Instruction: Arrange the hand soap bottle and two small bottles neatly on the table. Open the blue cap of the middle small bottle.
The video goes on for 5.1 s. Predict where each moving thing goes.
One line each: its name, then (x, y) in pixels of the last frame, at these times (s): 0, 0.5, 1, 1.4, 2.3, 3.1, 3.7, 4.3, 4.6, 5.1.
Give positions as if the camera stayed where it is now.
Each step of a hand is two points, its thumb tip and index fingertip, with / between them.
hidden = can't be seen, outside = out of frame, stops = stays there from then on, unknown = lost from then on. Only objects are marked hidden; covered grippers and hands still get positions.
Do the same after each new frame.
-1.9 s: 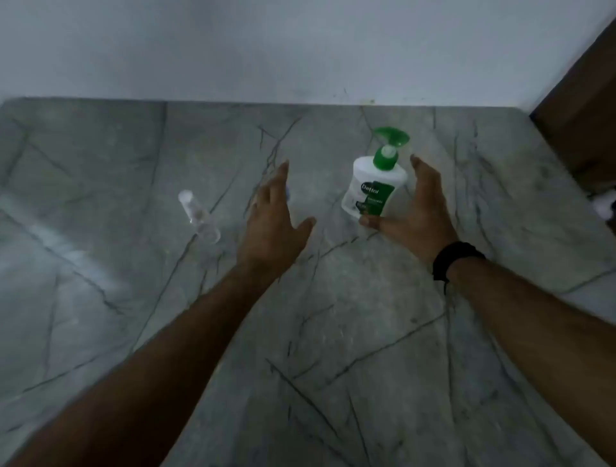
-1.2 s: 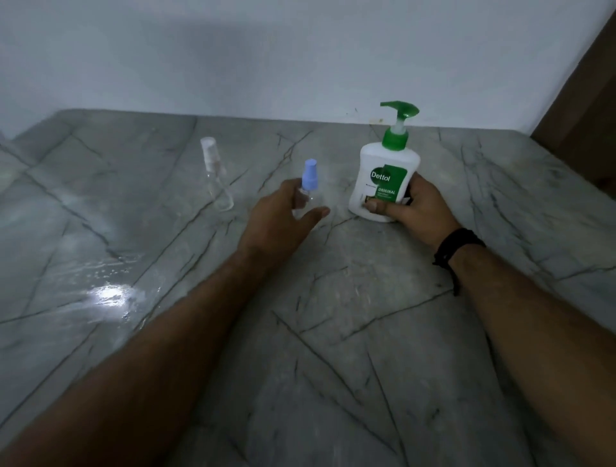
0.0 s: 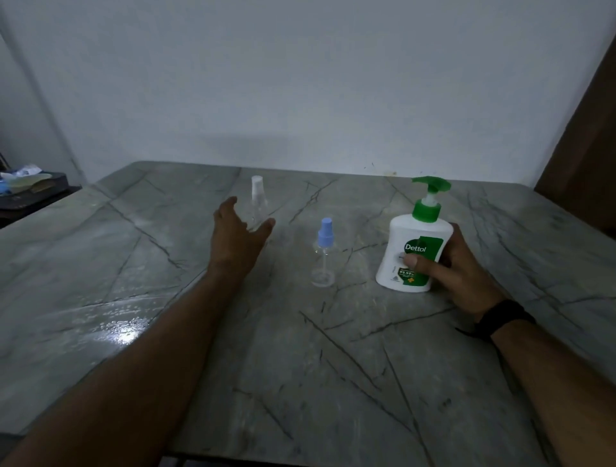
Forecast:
small clear spray bottle with white cap: (258, 205) (258, 208) (235, 241) stops
small clear bottle (blue-cap type): (324, 264) (324, 264) (324, 264) (324, 264) (317, 246) (320, 244) (321, 246) (325, 240) stops
blue spray cap with tube: (326, 232) (326, 232) (326, 232) (326, 232) (318, 216) (318, 215) (319, 215) (298, 207) (305, 238) hidden
left hand: (274, 220)/(235, 199) (274, 223)/(255, 217) (256, 262)/(235, 245) (234, 230)/(194, 214) (325, 228)/(318, 210) (327, 223)/(316, 206) (317, 219)/(311, 201) (313, 211)/(302, 198) (311, 243)/(307, 227) (328, 262)/(310, 232)
right hand: (408, 262)/(418, 230) (407, 255)/(421, 222) (406, 252)/(419, 219) (440, 232)/(455, 206) (310, 253)/(314, 226) (310, 250)/(317, 225) (309, 248)/(321, 221) (312, 248)/(331, 220) stops

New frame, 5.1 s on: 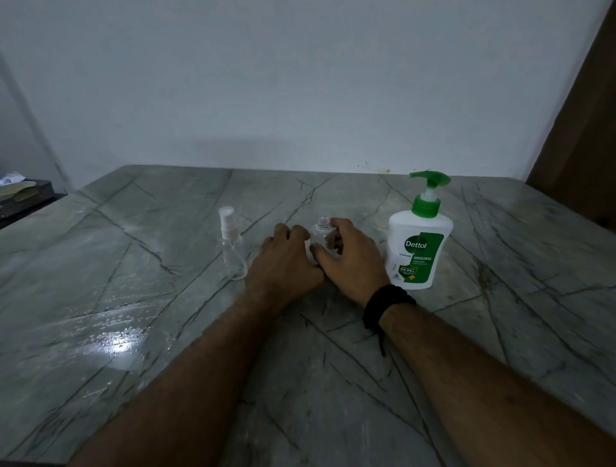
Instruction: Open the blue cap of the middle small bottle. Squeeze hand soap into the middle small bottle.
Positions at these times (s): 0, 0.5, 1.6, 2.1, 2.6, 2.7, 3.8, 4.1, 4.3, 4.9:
white Dettol soap bottle with green pump: (418, 242) (418, 242) (393, 239) (384, 238) (385, 242) (387, 241) (392, 245) (389, 250) (387, 254) (379, 256)
left hand: (327, 262)/(307, 232) (326, 251)/(311, 240) (334, 252)/(311, 240) (339, 248)/(307, 229) (389, 193)/(391, 158) (393, 184)/(397, 157) (373, 182)/(369, 174) (357, 189)/(355, 187) (351, 195)/(352, 191) (338, 235)/(304, 202)
right hand: (312, 245)/(326, 221) (297, 233)/(325, 176) (363, 225)/(402, 154) (360, 224)/(402, 158) (363, 230)/(400, 164) (363, 225)/(403, 162) (352, 239)/(375, 162) (355, 251)/(362, 167) (354, 255)/(354, 174) (349, 254)/(342, 191)

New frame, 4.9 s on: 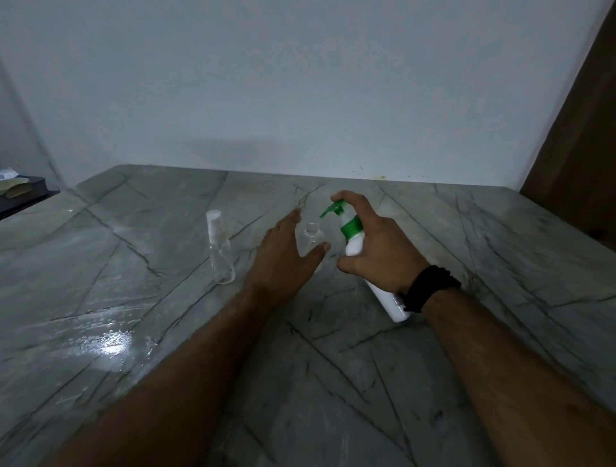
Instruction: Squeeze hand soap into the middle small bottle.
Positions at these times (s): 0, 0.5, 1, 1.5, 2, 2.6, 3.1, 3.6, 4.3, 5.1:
white Dettol soap bottle with green pump: (368, 264) (358, 265) stops
small clear bottle (blue-cap type): (312, 245) (303, 247) stops
left hand: (327, 242)/(295, 207) (327, 247)/(310, 229) stops
right hand: (337, 261)/(331, 197) (327, 265)/(318, 206) (325, 265)/(315, 206) (329, 264)/(328, 207) (325, 259)/(330, 206) stops

